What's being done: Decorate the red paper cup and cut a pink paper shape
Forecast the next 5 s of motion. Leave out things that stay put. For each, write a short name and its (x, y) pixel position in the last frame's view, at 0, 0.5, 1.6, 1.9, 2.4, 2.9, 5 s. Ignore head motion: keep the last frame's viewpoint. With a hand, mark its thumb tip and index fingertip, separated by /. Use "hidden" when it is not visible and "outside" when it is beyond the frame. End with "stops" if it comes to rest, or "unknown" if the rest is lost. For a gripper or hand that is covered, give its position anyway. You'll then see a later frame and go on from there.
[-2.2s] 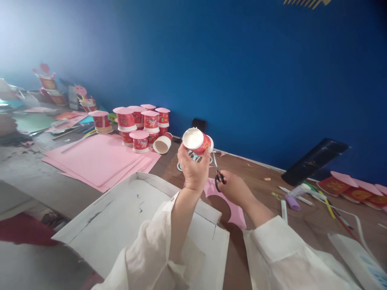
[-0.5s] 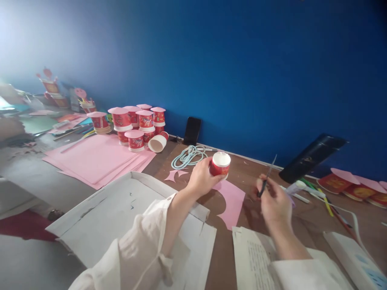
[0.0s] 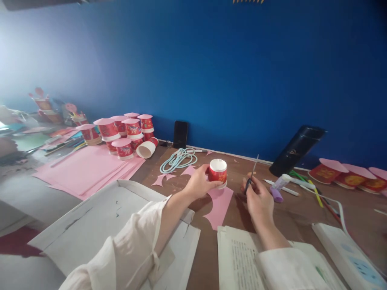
red paper cup: (218, 172) (219, 181) (220, 182) (222, 183) (223, 184) (223, 184) (210, 186)
black-handled scissors: (251, 177) (244, 182) (237, 187) (237, 188) (238, 189) (238, 192) (231, 191)
left hand: (220, 183)/(213, 169) (220, 192)/(216, 175) (222, 194)/(216, 176) (225, 195)/(218, 178) (225, 196)/(218, 181) (224, 192)/(217, 172) (212, 164)/(210, 164)
right hand: (243, 178)/(247, 176) (242, 186)/(248, 185) (239, 191)/(240, 188) (238, 191)/(239, 187) (238, 190)/(237, 186) (242, 187)/(240, 183) (242, 189)/(238, 196)

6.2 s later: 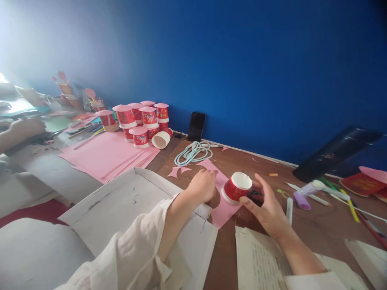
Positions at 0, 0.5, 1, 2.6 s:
left hand: (210, 184)/(218, 175) (210, 187)/(220, 177) (209, 187)/(219, 176) (245, 207)/(227, 165)
right hand: (241, 195)/(255, 174) (231, 198)/(249, 173) (230, 197)/(247, 173) (284, 182)/(276, 179)

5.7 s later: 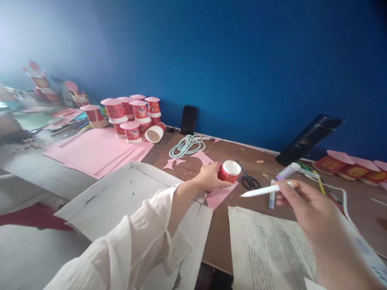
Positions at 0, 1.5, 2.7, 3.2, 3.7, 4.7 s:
white pen with orange end: (267, 190) (242, 193) (251, 186) (252, 183) (251, 176) (249, 164)
right hand: (274, 181)/(271, 186) (237, 194)/(235, 189) (246, 184)/(247, 186) (247, 180)/(249, 184) unknown

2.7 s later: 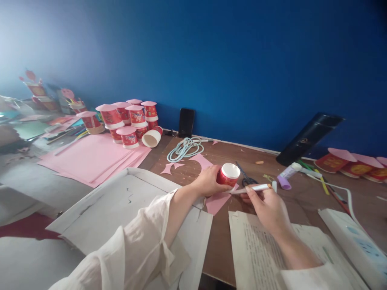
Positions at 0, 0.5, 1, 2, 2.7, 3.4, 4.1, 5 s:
white pen with orange end: (252, 188) (252, 185) (251, 179) (249, 166) (247, 163) (241, 160) (229, 160) (246, 163)

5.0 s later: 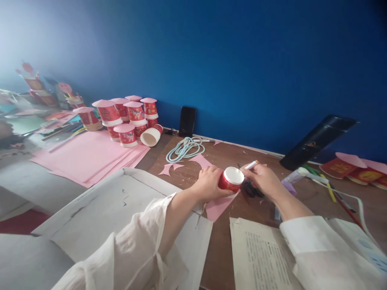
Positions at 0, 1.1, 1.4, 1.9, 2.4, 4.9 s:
red paper cup: (231, 180) (210, 158) (205, 156) (201, 151) (209, 157) (229, 182)
white pen with orange end: (249, 166) (272, 170) (259, 174) (273, 173) hidden (330, 177)
purple glue stick cap: (290, 188) (290, 188) (290, 188) hidden hidden (295, 160)
left hand: (237, 192)/(224, 179) (216, 167)/(207, 154) (209, 164)/(200, 152) (205, 159)/(193, 145) (214, 166)/(202, 151) (216, 161)/(215, 150)
right hand: (240, 169)/(240, 169) (267, 167)/(265, 167) (255, 172)/(255, 173) (268, 169)/(268, 170) unknown

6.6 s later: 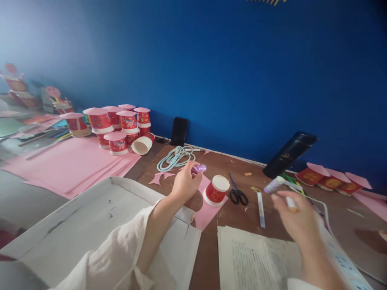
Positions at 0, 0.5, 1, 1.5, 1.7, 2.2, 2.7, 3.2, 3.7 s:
white pen with orange end: (291, 203) (277, 204) (281, 197) (267, 182) (265, 175) (256, 178) (250, 176) (241, 177) (247, 176)
purple glue stick cap: (200, 168) (197, 167) (201, 166) (195, 164) (190, 163) (194, 166) (194, 163) (195, 165) (192, 159)
white and light blue marker: (261, 209) (263, 196) (266, 188) (256, 179) (264, 169) (260, 172) (254, 174) (251, 177) (258, 180)
left hand: (199, 173)/(199, 167) (197, 170)/(195, 165) (200, 162)/(198, 170) (191, 161)/(194, 164) (188, 158)/(192, 165) (190, 153)/(190, 168) (191, 156)/(192, 164) (192, 160)/(193, 162) (193, 165)/(185, 156)
right hand: (275, 197)/(279, 195) (262, 202)/(267, 198) (266, 192)/(265, 185) (259, 185)/(258, 180) (258, 175)/(258, 170) (263, 173)/(252, 169) (256, 176)/(251, 174) (251, 175)/(254, 176) (256, 180)/(254, 174)

